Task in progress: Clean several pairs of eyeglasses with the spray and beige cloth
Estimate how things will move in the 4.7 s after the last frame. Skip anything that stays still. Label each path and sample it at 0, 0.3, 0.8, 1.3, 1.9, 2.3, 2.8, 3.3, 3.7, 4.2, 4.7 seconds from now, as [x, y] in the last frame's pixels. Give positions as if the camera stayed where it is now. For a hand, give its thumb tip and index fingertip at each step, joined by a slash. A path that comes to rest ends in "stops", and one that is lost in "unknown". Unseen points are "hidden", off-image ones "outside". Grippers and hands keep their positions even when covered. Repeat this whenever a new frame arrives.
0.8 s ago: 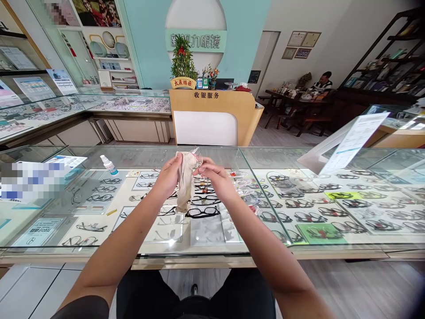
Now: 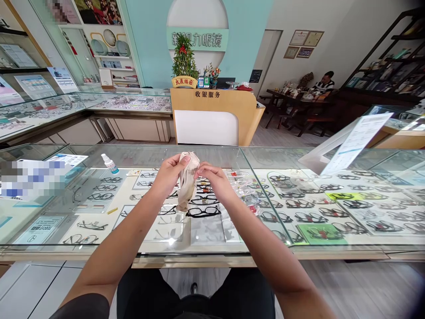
thin metal-rimmed eyeglasses: [195, 164] [196, 165] [196, 163] [196, 163] [193, 163] [193, 163] [197, 163] [193, 163] [194, 162] [199, 153] [207, 152]
beige cleaning cloth: [187, 178] [189, 178] [188, 177] [187, 178] [185, 179] [185, 179] [188, 179] [185, 181] [185, 178] [175, 172] [111, 176]
left hand: [192, 156]/[190, 164] [198, 164]/[195, 162] [203, 170]/[196, 165] [204, 170]/[196, 167] [199, 161]/[194, 166] [191, 155]/[192, 167] [197, 168]/[196, 162] [191, 157]/[192, 169] [201, 168]/[193, 166] [174, 137]/[175, 153] [117, 142]/[114, 153]
right hand: [197, 171]/[195, 180] [199, 169]/[197, 178] [196, 171]/[195, 180] [195, 173]/[194, 182] [192, 175]/[192, 185] [192, 173]/[194, 185] [198, 170]/[198, 180] [192, 174]/[193, 185] [193, 174]/[193, 184] [206, 166]/[204, 176] [212, 162]/[211, 172]

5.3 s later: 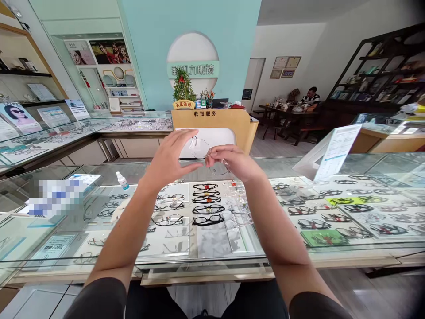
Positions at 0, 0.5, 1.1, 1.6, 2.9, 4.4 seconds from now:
thin metal-rimmed eyeglasses: [205, 154] [213, 154] [199, 135] [196, 133] stops
left hand: [205, 167]/[200, 133] [209, 163]/[205, 141] [192, 145]/[177, 126] [190, 142]/[171, 125] [188, 139]/[175, 128] [190, 142]/[173, 126]
right hand: [209, 156]/[210, 166] [218, 153]/[220, 165] [212, 144]/[219, 126] [208, 141]/[215, 126] [211, 137]/[215, 122] [208, 141]/[219, 125]

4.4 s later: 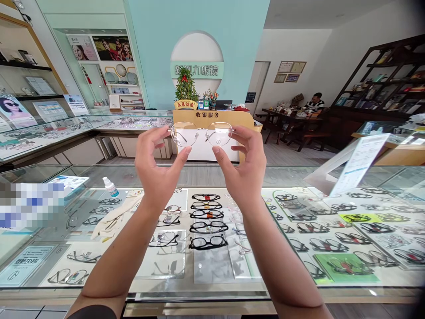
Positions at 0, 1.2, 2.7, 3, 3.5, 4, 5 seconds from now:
left hand: [190, 149]/[169, 128] [189, 151]/[162, 127] [188, 152]/[161, 128] [188, 151]/[160, 128] [189, 151]/[157, 132] [194, 155]/[163, 134] [194, 162]/[165, 133]
right hand: [214, 149]/[229, 128] [208, 153]/[226, 129] [209, 154]/[227, 125] [210, 153]/[226, 125] [218, 147]/[217, 134] [238, 138]/[229, 136] [239, 139]/[234, 138]

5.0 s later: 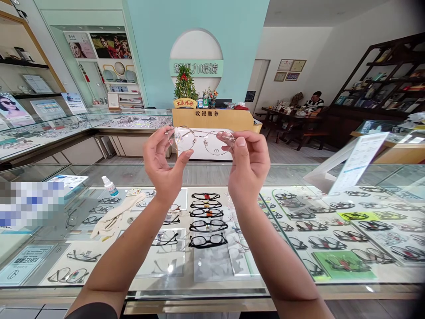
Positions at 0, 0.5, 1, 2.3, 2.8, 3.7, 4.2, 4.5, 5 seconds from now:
thin metal-rimmed eyeglasses: [200, 142] [201, 142] [201, 143] [200, 143] [189, 151] hidden hidden hidden hidden
left hand: [194, 160]/[164, 132] [195, 155]/[166, 131] [196, 156]/[169, 132] [207, 153]/[203, 157] [189, 158]/[184, 162] [164, 202]/[166, 199] [164, 203]/[164, 198] [169, 196]/[166, 189] [166, 191]/[168, 188]
right hand: [239, 138]/[234, 137] [239, 137]/[233, 136] [233, 139]/[230, 139] [203, 152]/[198, 151] [210, 151]/[209, 151] [225, 153]/[224, 150] [223, 152]/[225, 151] [225, 153]/[227, 151] [219, 151]/[225, 152]

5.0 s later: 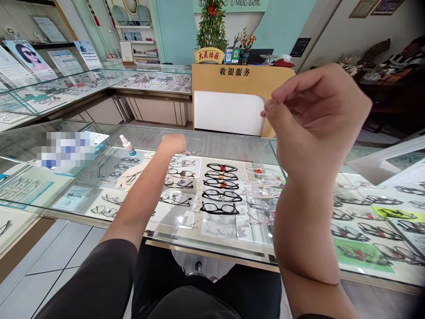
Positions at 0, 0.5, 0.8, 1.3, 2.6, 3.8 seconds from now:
thin metal-rimmed eyeglasses: hidden [217, 99] [238, 95] [236, 102] [233, 107] [229, 107]
left hand: [181, 157]/[184, 154] [218, 98]/[210, 111] [238, 96]/[226, 112] [243, 106]/[229, 118] [240, 109]/[225, 122] [236, 104]/[223, 117]
right hand: [262, 106]/[273, 107] [247, 103]/[256, 108] [240, 107]/[241, 117] [240, 106]/[242, 116] [243, 114]/[249, 121] [255, 115]/[278, 63]

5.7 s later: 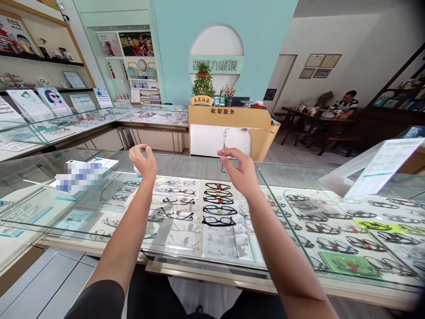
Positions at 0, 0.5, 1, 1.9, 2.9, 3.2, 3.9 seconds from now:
thin metal-rimmed eyeglasses: [224, 151] [232, 162] [227, 164] [206, 170] [219, 163] stops
small spray bottle: [137, 171] [139, 169] [174, 162] hidden [167, 159] [147, 163] [146, 169]
left hand: [146, 150]/[147, 148] [146, 165]/[138, 165] [176, 154]/[177, 163] unknown
right hand: [221, 157]/[217, 157] [227, 166]/[224, 168] [223, 169]/[218, 171] [205, 178]/[201, 184] [218, 170]/[212, 173] stops

